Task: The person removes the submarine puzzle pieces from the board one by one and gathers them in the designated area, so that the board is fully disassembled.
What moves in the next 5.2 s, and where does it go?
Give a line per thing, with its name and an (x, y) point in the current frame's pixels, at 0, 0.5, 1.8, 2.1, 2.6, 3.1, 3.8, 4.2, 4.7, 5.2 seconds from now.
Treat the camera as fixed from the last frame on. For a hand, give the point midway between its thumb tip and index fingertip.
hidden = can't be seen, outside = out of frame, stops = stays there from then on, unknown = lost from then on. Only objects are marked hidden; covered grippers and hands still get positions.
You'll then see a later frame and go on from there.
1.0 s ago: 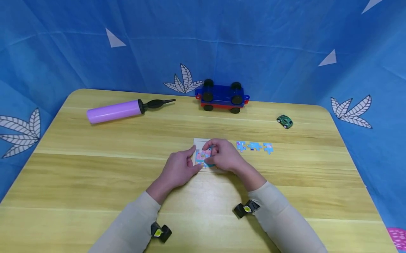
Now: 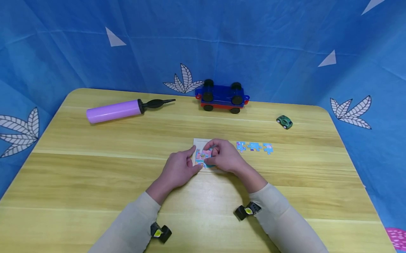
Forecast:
pink and blue edge puzzle piece: (202, 154) (202, 154) (203, 155) (211, 159) (227, 164) (242, 162) (243, 160) stops
right hand: (205, 155) (205, 155) (206, 156) (213, 159) (230, 164) (245, 162) (246, 160) (246, 159) (246, 158) (234, 160)

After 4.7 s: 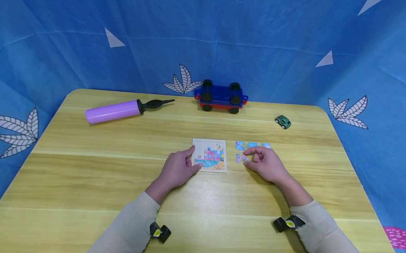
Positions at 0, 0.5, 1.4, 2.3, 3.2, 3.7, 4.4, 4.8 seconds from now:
pink four-tabbed puzzle piece: (210, 155) (210, 155) (210, 155) (211, 154) (208, 156) (205, 159) (213, 164) (224, 166)
right hand: (245, 158) (233, 160) (211, 154) (211, 156) (209, 158) (209, 159) (217, 164) (228, 167)

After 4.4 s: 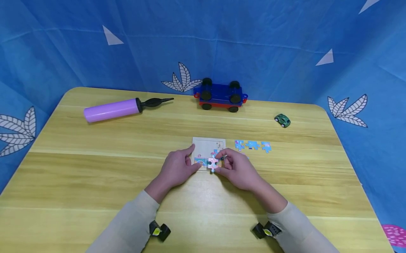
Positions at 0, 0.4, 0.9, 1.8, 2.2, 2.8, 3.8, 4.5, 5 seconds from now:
pink four-tabbed puzzle piece: (213, 163) (224, 165) (239, 166) (254, 158) stops
right hand: (216, 163) (228, 166) (242, 166) (257, 159) (257, 159) (256, 158) (223, 158) (215, 156) (216, 155)

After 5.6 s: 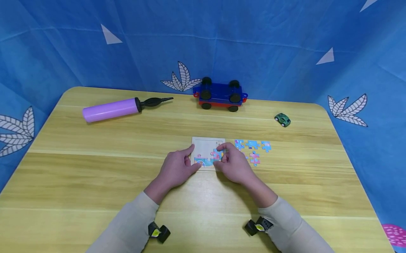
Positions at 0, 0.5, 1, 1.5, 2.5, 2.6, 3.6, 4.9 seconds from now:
blue puzzle piece with pink and yellow details: (217, 155) (217, 154) (215, 155) (212, 158) (207, 159) (206, 159) (208, 159) (241, 177)
right hand: (216, 156) (217, 155) (215, 156) (215, 158) (213, 161) (213, 161) (213, 161) (246, 179)

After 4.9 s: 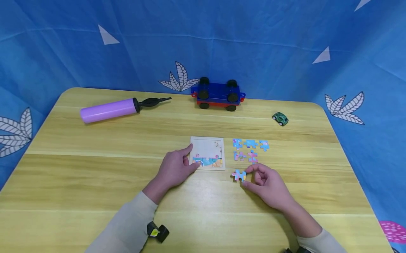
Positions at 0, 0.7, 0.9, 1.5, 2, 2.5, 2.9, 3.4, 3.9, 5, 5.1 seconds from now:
blue puzzle piece with pink and yellow details: (239, 176) (266, 168) (268, 163) (266, 158) stops
right hand: (245, 178) (272, 169) (273, 164) (271, 158) (271, 159) (270, 159) (270, 158) (257, 159) (237, 159) (202, 159) (201, 159)

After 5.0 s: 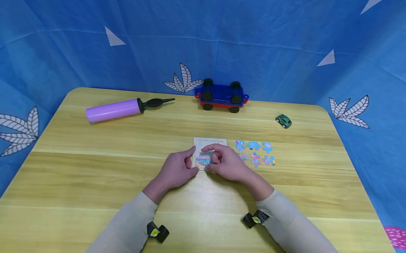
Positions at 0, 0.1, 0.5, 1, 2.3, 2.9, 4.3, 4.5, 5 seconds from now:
orange and blue corner puzzle piece: (200, 163) (200, 163) (200, 163) (201, 162) (201, 162) (207, 166) (240, 175) stops
right hand: (205, 160) (204, 160) (205, 160) (205, 161) (204, 163) (210, 167) (244, 177) stops

